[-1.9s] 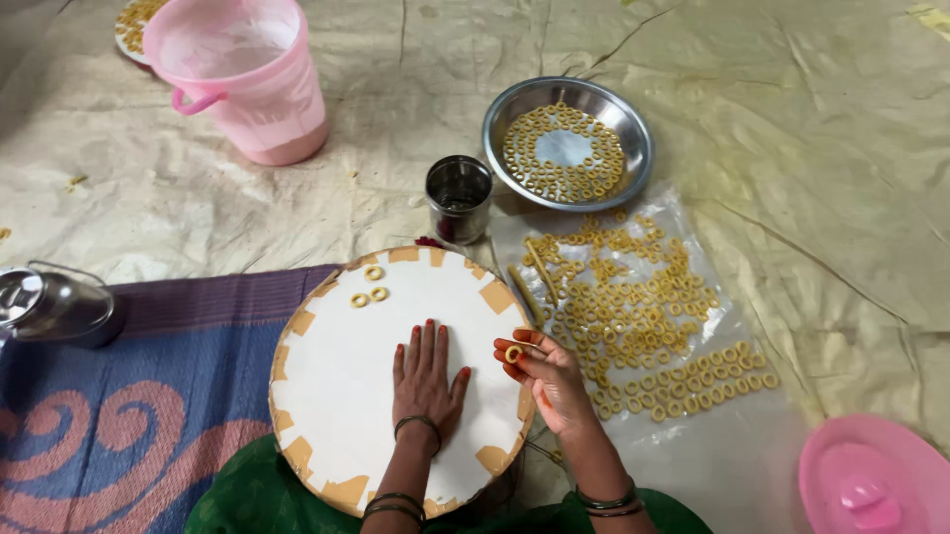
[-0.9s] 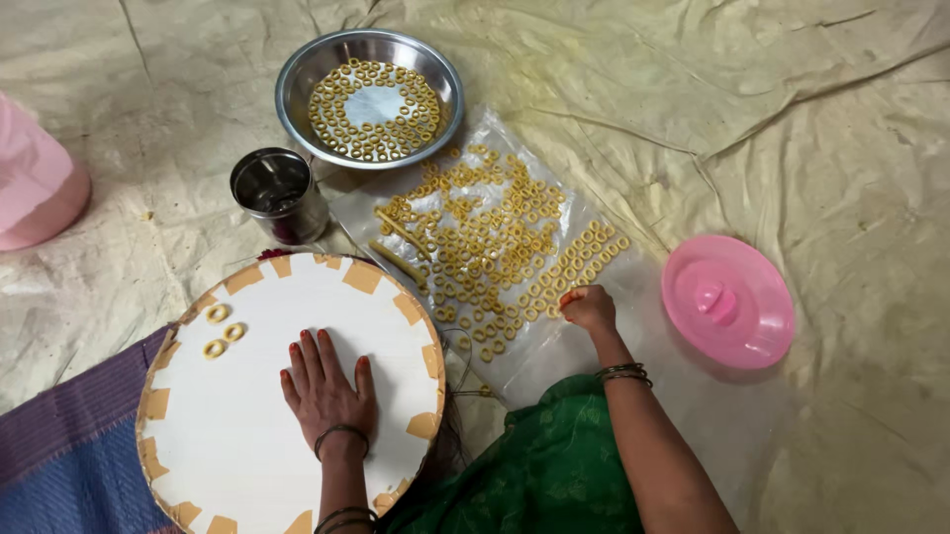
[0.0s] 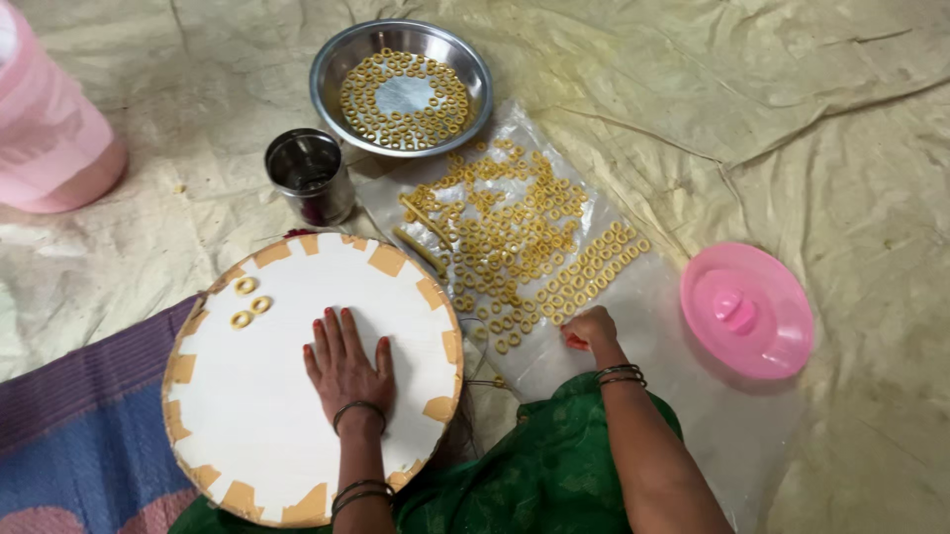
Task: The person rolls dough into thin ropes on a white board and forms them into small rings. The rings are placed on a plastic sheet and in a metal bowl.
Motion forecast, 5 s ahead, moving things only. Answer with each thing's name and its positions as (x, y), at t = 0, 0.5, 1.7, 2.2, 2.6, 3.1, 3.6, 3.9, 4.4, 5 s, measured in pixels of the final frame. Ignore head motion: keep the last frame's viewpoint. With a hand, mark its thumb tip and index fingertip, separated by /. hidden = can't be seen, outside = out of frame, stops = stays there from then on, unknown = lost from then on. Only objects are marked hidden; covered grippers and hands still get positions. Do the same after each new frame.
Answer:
small yellow dough ring: (261, 304) (261, 304) (261, 304) (254, 313) (505, 280) (557, 331) stops
small yellow dough ring: (242, 319) (242, 319) (242, 319) (242, 319) (242, 319) (242, 319) (242, 319) (242, 319) (238, 332) (487, 301)
left hand: (383, 338)/(342, 309) (383, 338)/(342, 309) (387, 348)/(342, 315) (385, 361)/(347, 322) (385, 340)/(337, 313) (387, 335)/(344, 308) (387, 337)/(341, 309) (382, 339)/(337, 313) (387, 351)/(348, 319) (386, 342)/(340, 316)
right hand: (559, 326)/(568, 332) (555, 330)/(572, 337) (324, 299)/(322, 292) (261, 309)/(261, 302) (514, 282)/(515, 278) (558, 334)/(559, 335) (562, 329)/(570, 328) (485, 300)/(491, 293) (236, 329)/(226, 319) (494, 308)/(497, 302)

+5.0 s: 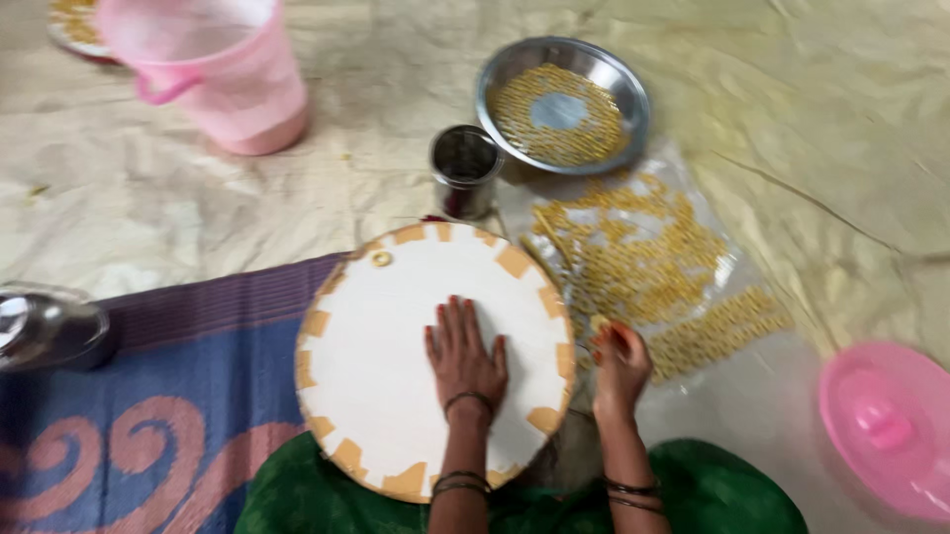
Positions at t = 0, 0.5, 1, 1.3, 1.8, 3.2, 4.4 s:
small yellow dough ring: (600, 323) (640, 389) (645, 381) stops
small yellow dough ring: (382, 258) (382, 258) (382, 258) (382, 258) (372, 254) (624, 390) hidden
left hand: (499, 336)/(464, 299) (494, 336)/(460, 299) (495, 337)/(459, 300) (493, 338)/(457, 301) (497, 358)/(474, 313) (493, 336)/(459, 299) (496, 338)/(459, 302)
right hand: (605, 332)/(608, 327) (640, 381)/(643, 383) (640, 380)/(653, 381) (585, 318)/(591, 313) (390, 254)/(368, 238) (625, 390)/(629, 390) (564, 255)/(572, 255)

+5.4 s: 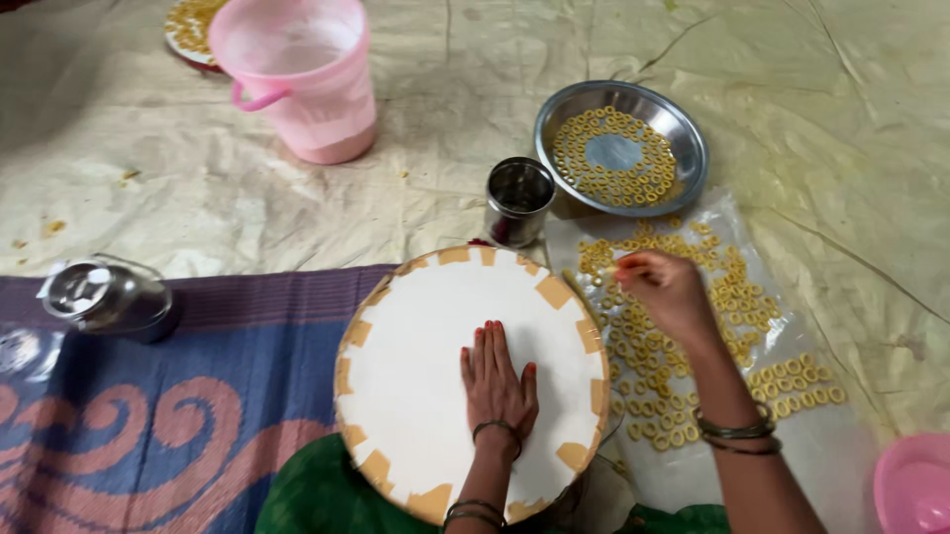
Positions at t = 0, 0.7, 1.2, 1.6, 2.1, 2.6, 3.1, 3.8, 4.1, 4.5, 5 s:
thin yellow dough rope: (610, 273) (508, 375) (491, 307) (496, 383) (492, 330) (492, 368) (492, 355) (492, 389) (491, 375) (486, 317) (489, 382)
left hand: (529, 363)/(494, 323) (516, 396)/(477, 349) (496, 269)/(457, 232) (522, 416)/(487, 354) (511, 303)/(472, 265) (529, 381)/(503, 326) (509, 337)/(480, 288) (516, 410)/(493, 348) (519, 377)/(487, 322) (504, 265)/(471, 224) (520, 401)/(495, 343)
right hand: (618, 273)/(616, 263) (568, 371)/(567, 357) (572, 367)/(569, 355) (568, 369)/(566, 359) (564, 368)/(561, 359) (566, 369)/(563, 357) (565, 366)/(561, 356) stops

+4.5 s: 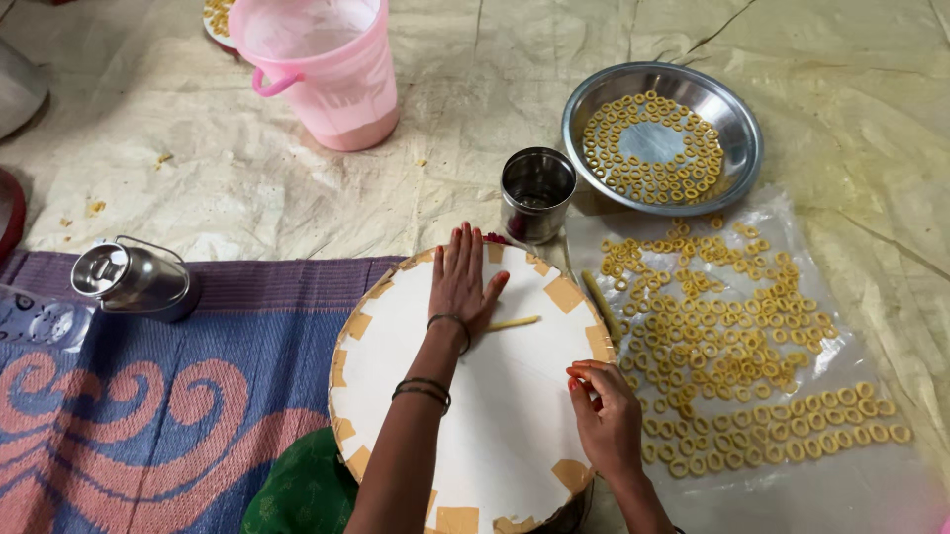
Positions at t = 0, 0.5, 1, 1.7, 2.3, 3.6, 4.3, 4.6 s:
thin yellow dough rope: (487, 326) (481, 398) (485, 338) (470, 398) (478, 359) (477, 418) (479, 351) (479, 405)
left hand: (508, 271)/(476, 226) (514, 422)/(492, 356) (496, 279)/(460, 229) (527, 414)/(497, 347) (557, 340)/(541, 285) (570, 465)/(541, 392) (544, 320)/(514, 269) (541, 447)/(517, 374)
right hand: (572, 380)/(571, 369) (570, 385)/(569, 374) (569, 383)/(568, 371) (577, 380)/(575, 369) (582, 377)/(579, 364) stops

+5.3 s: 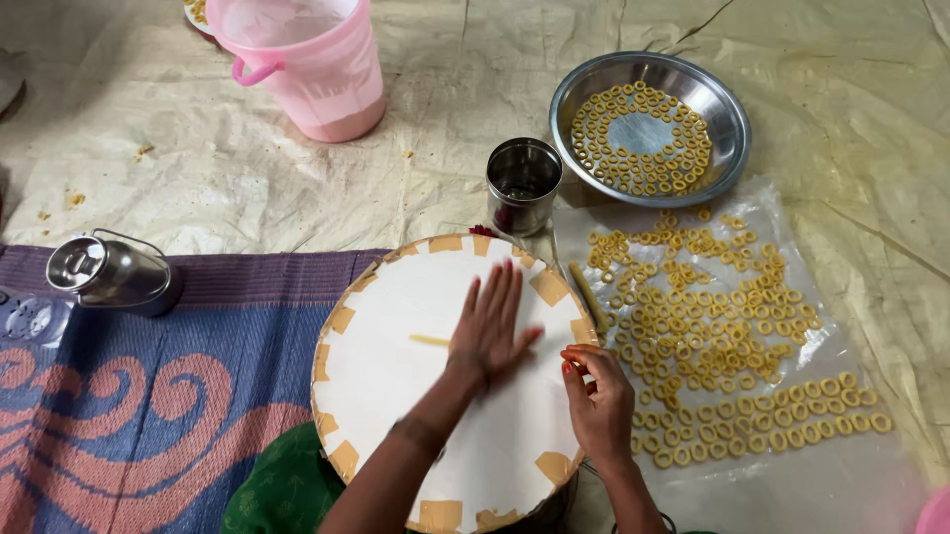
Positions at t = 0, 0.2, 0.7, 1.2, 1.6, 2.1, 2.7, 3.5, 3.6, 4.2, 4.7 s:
thin yellow dough rope: (473, 347) (470, 386) (472, 330) (467, 388) (473, 342) (469, 370) (467, 332) (456, 376) (456, 363) (450, 383) (452, 337)
left hand: (542, 327)/(514, 268) (537, 425)/(511, 353) (533, 275)/(497, 227) (496, 416)/(469, 349) (506, 313)/(471, 264) (506, 377)/(476, 316) (488, 282)/(456, 233) (470, 381)/(447, 321) (470, 349)/(445, 292) (461, 392)/(438, 330) (464, 299)/(432, 253)

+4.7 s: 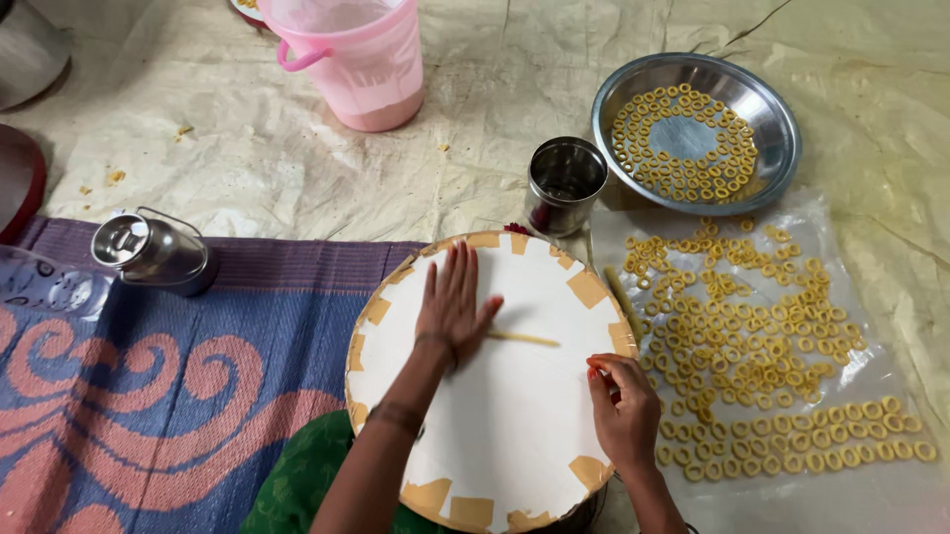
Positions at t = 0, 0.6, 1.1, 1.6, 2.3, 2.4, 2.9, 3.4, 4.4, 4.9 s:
thin yellow dough rope: (487, 334) (487, 379) (491, 333) (492, 375) (497, 330) (498, 341) (497, 386) (506, 340) (520, 361) (538, 340)
left hand: (500, 295)/(469, 247) (503, 394)/(478, 329) (546, 288)/(506, 239) (548, 387)/(521, 323) (578, 280)/(544, 229) (582, 310)/(552, 254) (588, 417)/(564, 351) (605, 308)/(575, 255) (540, 320)/(510, 271) (413, 304)/(426, 273)
right hand: (593, 372)/(592, 361) (597, 368)/(597, 359) (598, 367)/(597, 357) (601, 368)/(599, 358) (603, 367)/(602, 354) (604, 366)/(602, 353) (613, 361)/(611, 351) (623, 359)/(619, 349) (647, 367)/(639, 359) (572, 350)/(578, 333)

